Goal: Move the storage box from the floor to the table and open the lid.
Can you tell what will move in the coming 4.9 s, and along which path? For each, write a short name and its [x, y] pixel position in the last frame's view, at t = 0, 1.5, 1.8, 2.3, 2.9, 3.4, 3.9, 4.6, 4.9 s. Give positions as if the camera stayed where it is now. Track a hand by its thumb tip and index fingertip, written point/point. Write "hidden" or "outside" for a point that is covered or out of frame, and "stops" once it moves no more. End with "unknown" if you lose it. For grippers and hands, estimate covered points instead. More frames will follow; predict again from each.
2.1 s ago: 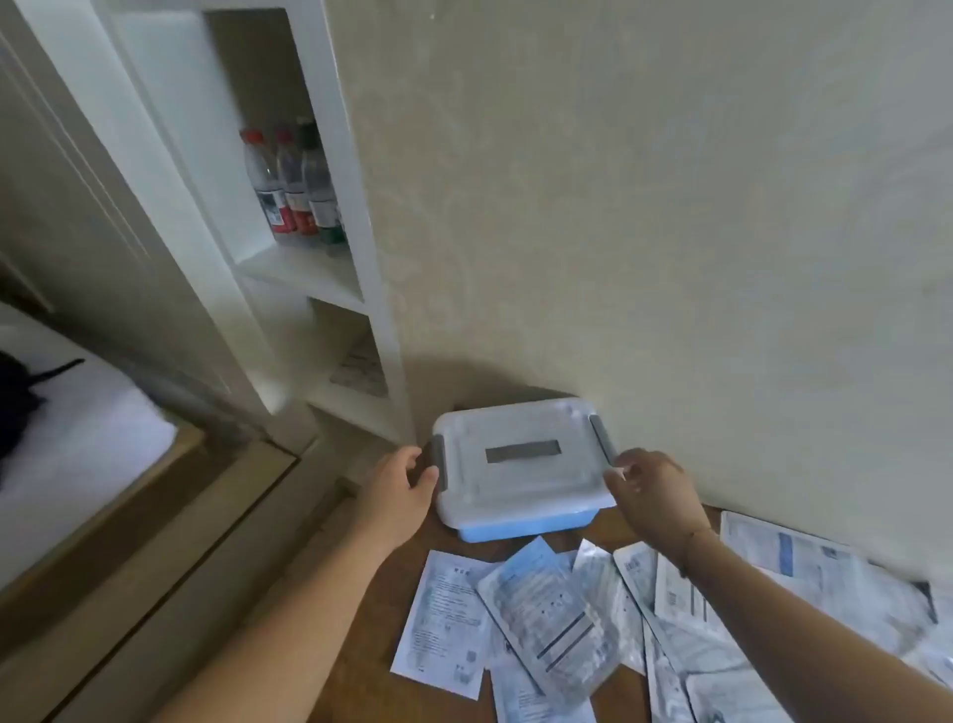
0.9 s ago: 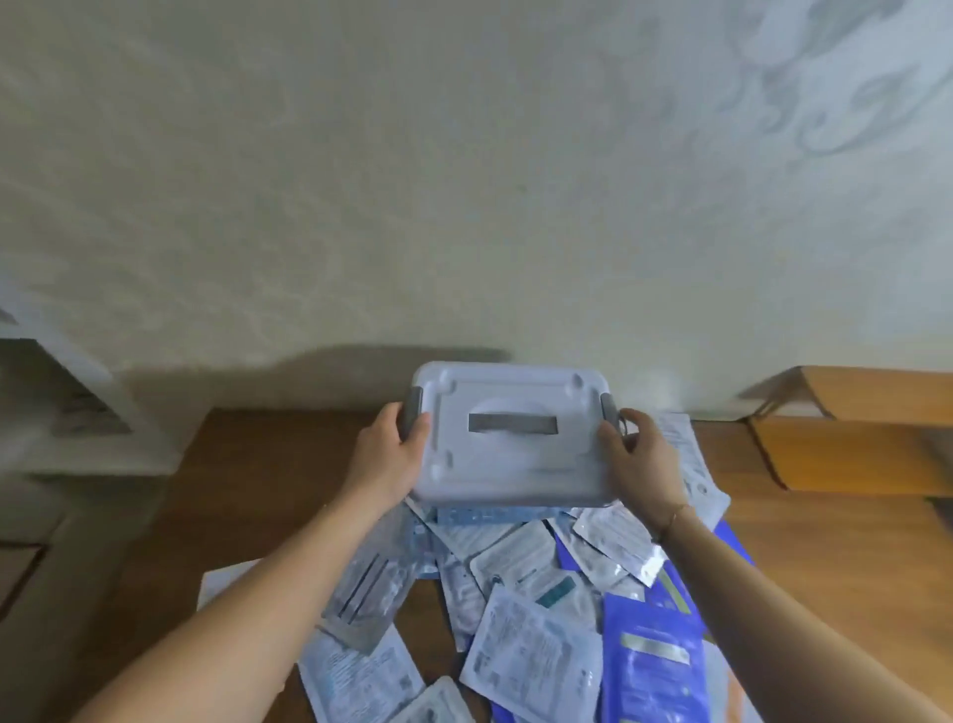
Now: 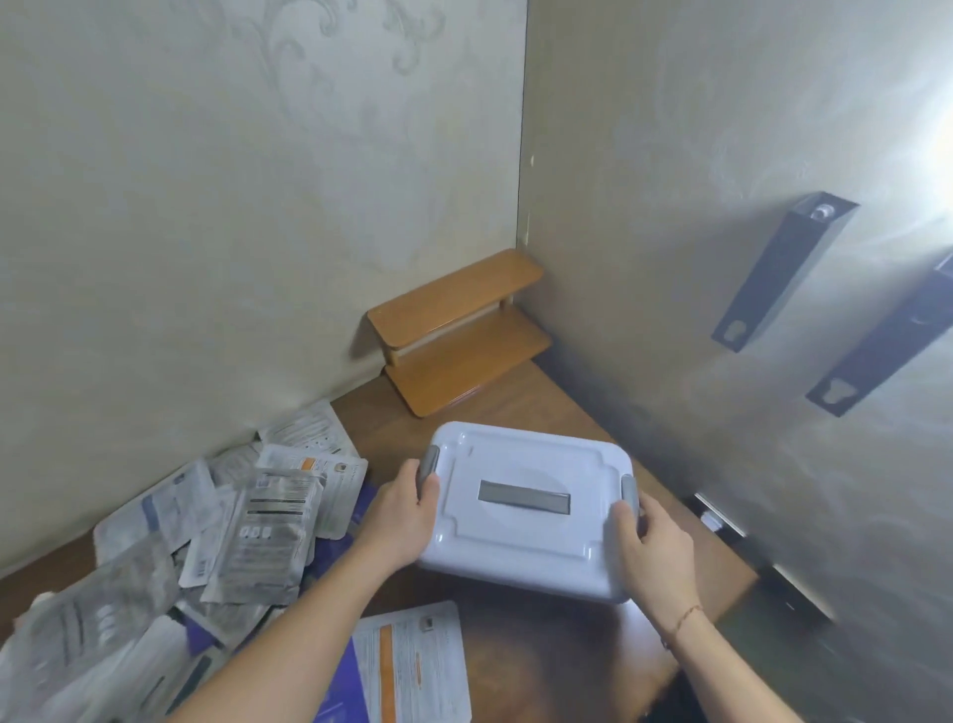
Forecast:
blue plastic storage box: [524, 559] [552, 638] [552, 638] [552, 638] [552, 638] [576, 614] [589, 540] [612, 518] [611, 536]
white box lid with grey handle: [526, 504] [541, 584] [537, 502] [510, 416] [508, 427] stops
left hand: [431, 470]/[430, 485] [414, 568]/[425, 550] [403, 493]/[424, 493] [425, 437]/[430, 430] [423, 447]/[428, 462] [474, 580]/[467, 576] [555, 592]/[533, 578] [556, 634]/[474, 511] outside/[248, 658]
right hand: [626, 508]/[623, 534] [649, 591]/[645, 599] [638, 496]/[639, 494] [581, 394]/[569, 378] [579, 390]/[588, 371] [671, 556]/[667, 523] [686, 439]/[666, 433] [686, 473]/[699, 453] [414, 647]/[417, 603]

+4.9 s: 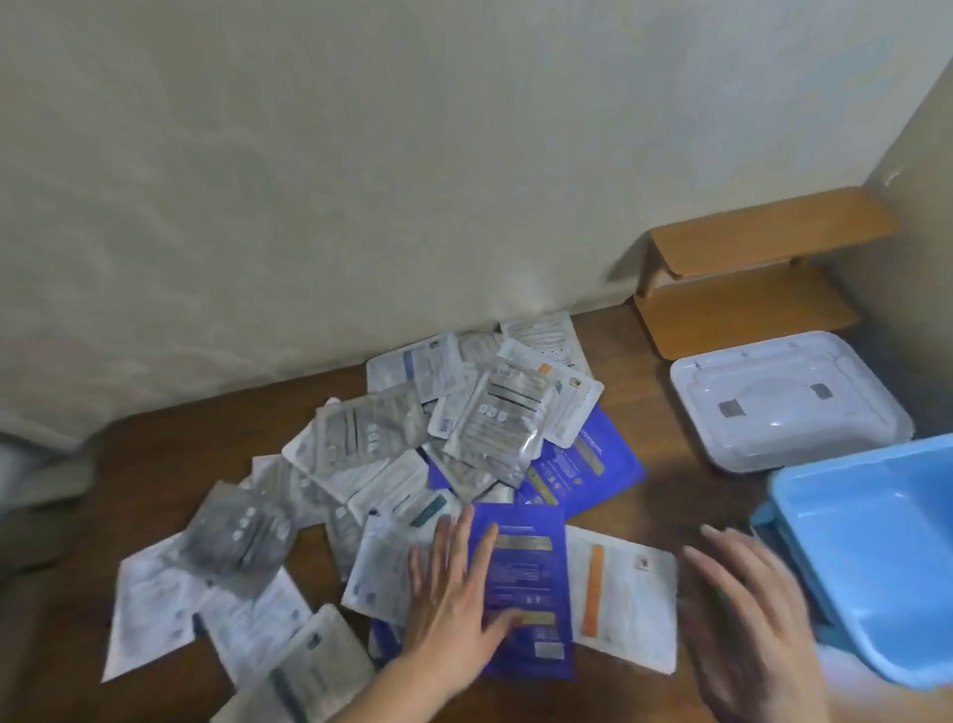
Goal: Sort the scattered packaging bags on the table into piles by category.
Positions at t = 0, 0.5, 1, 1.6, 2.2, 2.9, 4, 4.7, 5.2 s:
purple mask packet 1: [518, 589] [517, 564] [551, 551] [515, 531] [528, 574] [482, 567] [412, 545] [418, 632] [354, 663]
purple mask packet 2: [581, 465] [581, 465] [581, 465] [581, 465] [581, 465] [647, 454] stops
purple mask packet 4: hidden [379, 603] [379, 603] [379, 603] [309, 493] [351, 454] stops
white packet with teal stripe: [298, 678] [224, 686] [235, 651] [211, 616] stops
silver foil packet 1: [235, 537] [235, 537] [214, 506] [158, 497] stops
silver foil packet 3: [503, 420] [503, 420] [503, 420] [470, 381] [410, 395] stops
left hand: [525, 608]/[491, 516] [361, 648]/[350, 574] [334, 573]/[334, 503] [347, 628]/[361, 557] [349, 555]/[347, 519] [377, 492]/[363, 441] [423, 643]/[419, 572] [396, 710]/[397, 712] [341, 645]/[356, 630]
right hand: [687, 590]/[687, 548] [387, 606]/[402, 545] [447, 559]/[476, 519] [367, 464]/[404, 418] [416, 567]/[464, 521] [594, 493]/[625, 464] [544, 623]/[569, 563] [429, 632]/[401, 640] [384, 611]/[386, 578]

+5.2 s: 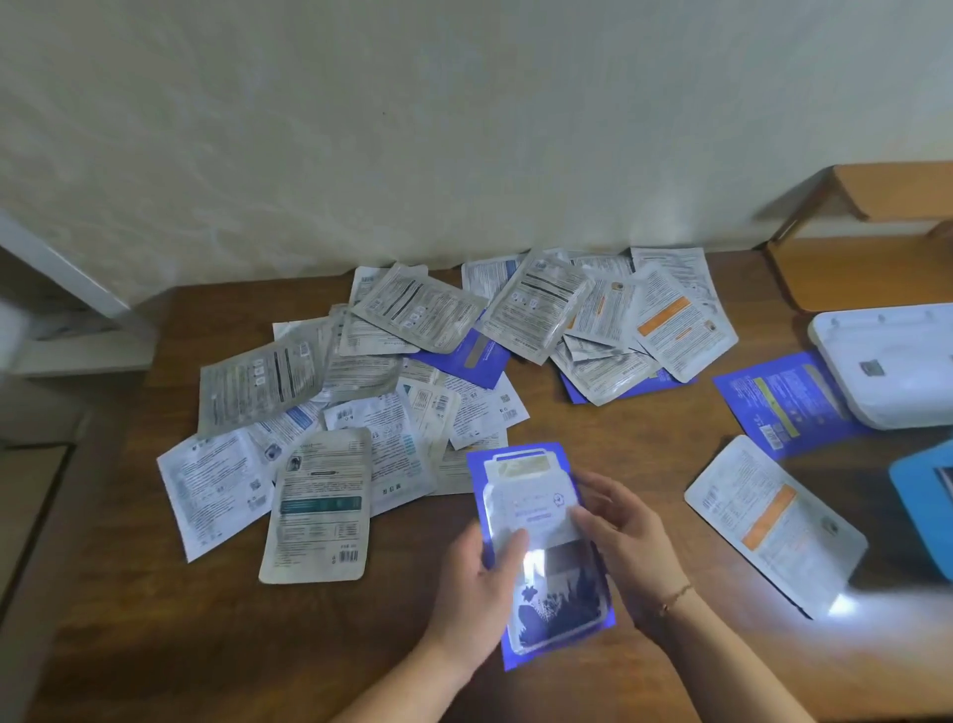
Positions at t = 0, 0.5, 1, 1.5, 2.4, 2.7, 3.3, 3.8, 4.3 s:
purple mask packet 1: [541, 552] [574, 545] [550, 531] [522, 508] [471, 530] stops
purple mask packet 2: [786, 402] [786, 402] [786, 402] [786, 402] [791, 395] [781, 400] [769, 381] [755, 351] [535, 468]
left hand: [531, 532]/[530, 522] [498, 496]/[494, 450] [451, 412]/[453, 371] [525, 547]/[524, 477] [758, 392]/[752, 361] [768, 385]/[750, 349] [745, 370]/[741, 370] [739, 400]/[743, 395] [477, 464]/[474, 442]
right hand: [557, 507]/[554, 476] [614, 534]/[621, 497] [544, 552]/[555, 491] [617, 501]/[637, 455] [768, 438]/[783, 420] [766, 457]/[763, 445] [758, 443]/[766, 426] [746, 393]/[731, 364] [580, 504]/[574, 489]

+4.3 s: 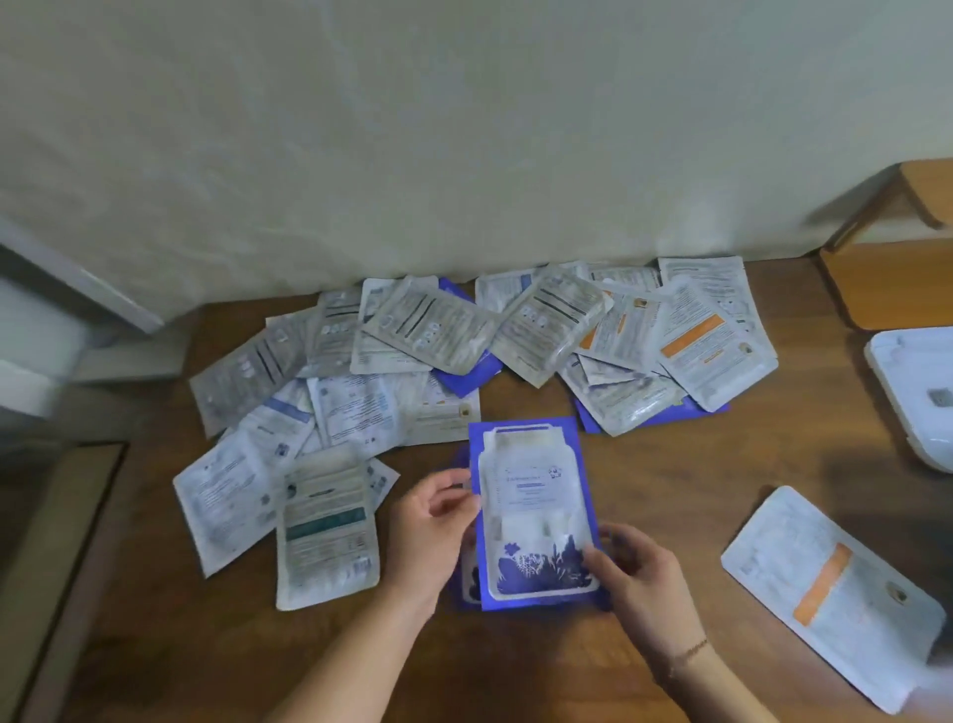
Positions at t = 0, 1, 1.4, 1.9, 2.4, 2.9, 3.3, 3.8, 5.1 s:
purple mask packet 2: [533, 513] [497, 527] [501, 525] [529, 505] [529, 505] [529, 505] [529, 505] [529, 505] hidden
purple mask packet 3: [663, 413] [663, 413] [663, 413] [659, 411] [649, 458] [726, 513] [711, 538] [545, 512] [507, 542]
left hand: [476, 499]/[473, 476] [465, 502]/[455, 477] [522, 495]/[516, 465] [585, 426]/[588, 452] [632, 524]/[630, 532] [607, 464]/[680, 552] [673, 470]/[707, 481] [481, 453]/[487, 447] [451, 391]/[455, 405]
right hand: [584, 551]/[579, 533] [544, 574]/[557, 533] [522, 577]/[536, 521] [654, 468]/[647, 462] [674, 464]/[667, 465] [751, 515]/[742, 513] [772, 564]/[786, 526] [586, 558]/[595, 526] [530, 453]/[538, 435]

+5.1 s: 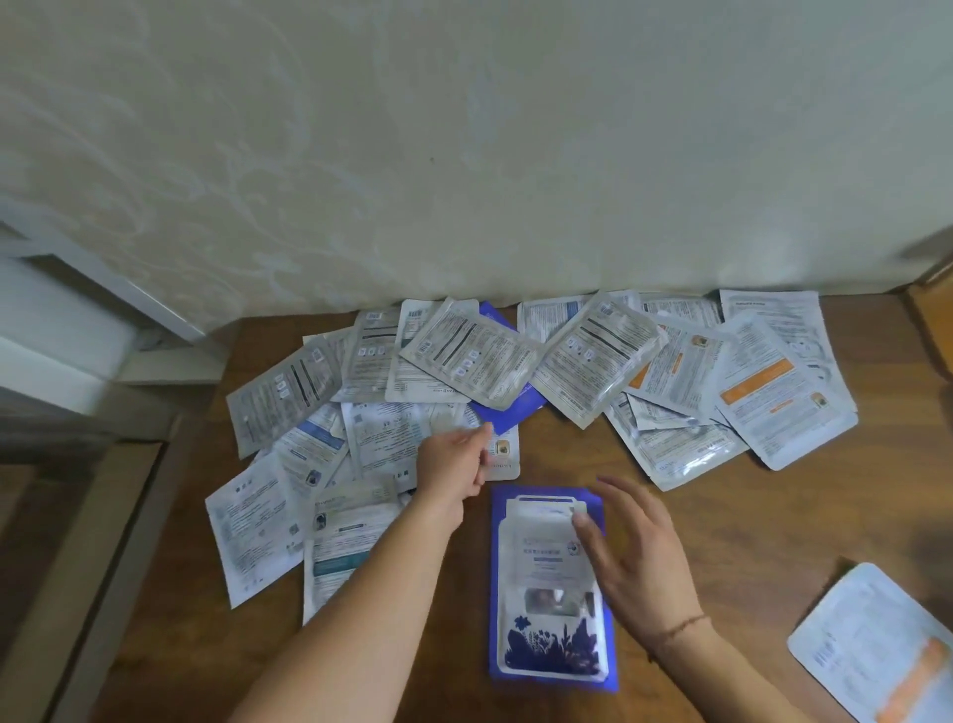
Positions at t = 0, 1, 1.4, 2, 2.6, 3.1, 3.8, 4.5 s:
purple mask packet 4: [506, 405] [522, 473] [527, 500] [527, 592] [513, 513] [545, 579] [549, 584] [548, 556]
left hand: [490, 427]/[494, 443] [431, 472]/[430, 455] [473, 460]/[508, 471] [489, 544]/[535, 546] [464, 471]/[480, 463] [519, 530]/[501, 463] [500, 545]/[480, 504] [435, 472]/[410, 430]
right hand: [577, 511]/[584, 485] [543, 492]/[526, 470] [560, 553]/[516, 507] [532, 472]/[522, 467] [566, 562]/[551, 585] [578, 624]/[615, 665] [591, 581]/[625, 541] [573, 433]/[577, 375]

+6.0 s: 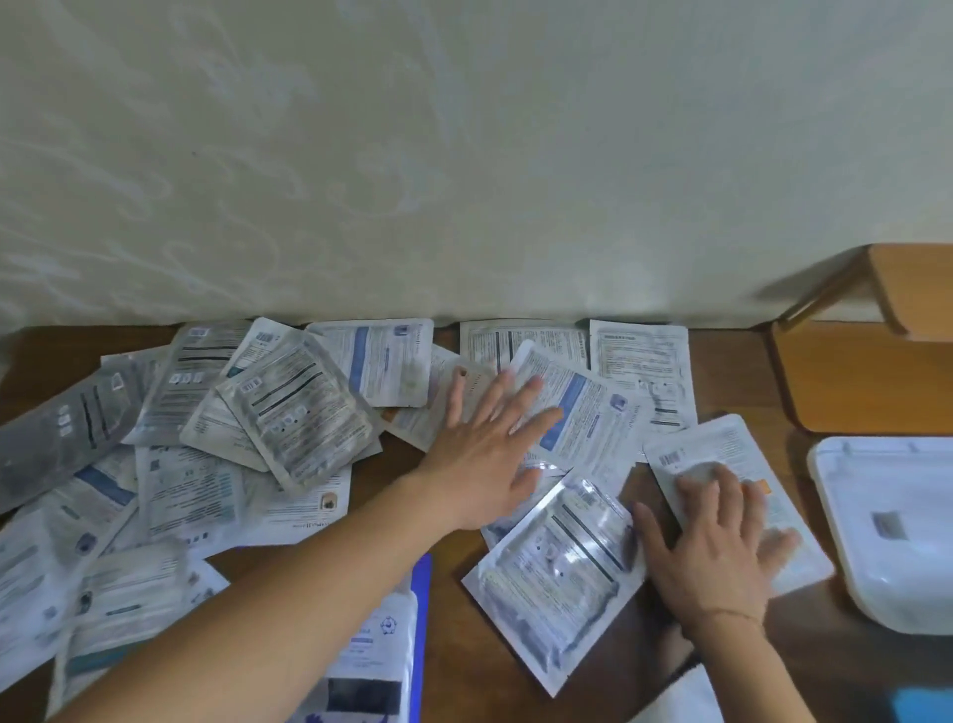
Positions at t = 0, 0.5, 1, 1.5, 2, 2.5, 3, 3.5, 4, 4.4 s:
purple mask packet 5: hidden hidden hidden hidden [200, 523] [217, 528] [232, 490] [214, 528] [199, 678] outside
white packet with teal stripe: [119, 626] [119, 626] [119, 626] [119, 626] [119, 626] [119, 626] [119, 626] outside outside outside
silver foil packet 2: [298, 410] [298, 410] [298, 410] [320, 413] [357, 410] [395, 406] stops
silver foil packet 3: [558, 578] [565, 602] [573, 578] [581, 557] [588, 538] stops
white printed packet: [1, 610] [1, 610] [1, 610] outside outside stops
left hand: [538, 463]/[555, 397] [488, 506]/[496, 443] [203, 546]/[180, 470] [137, 585]/[97, 521] [197, 519]/[169, 436] [200, 550]/[202, 496] [198, 509]/[208, 460] outside/[113, 622] outside outside
right hand: [642, 501]/[682, 483] [553, 513]/[584, 439] [456, 476]/[469, 414] [279, 500]/[314, 443] [259, 520]/[278, 436] [338, 452]/[324, 419] [212, 607]/[265, 556] [191, 682]/[232, 588] outside outside

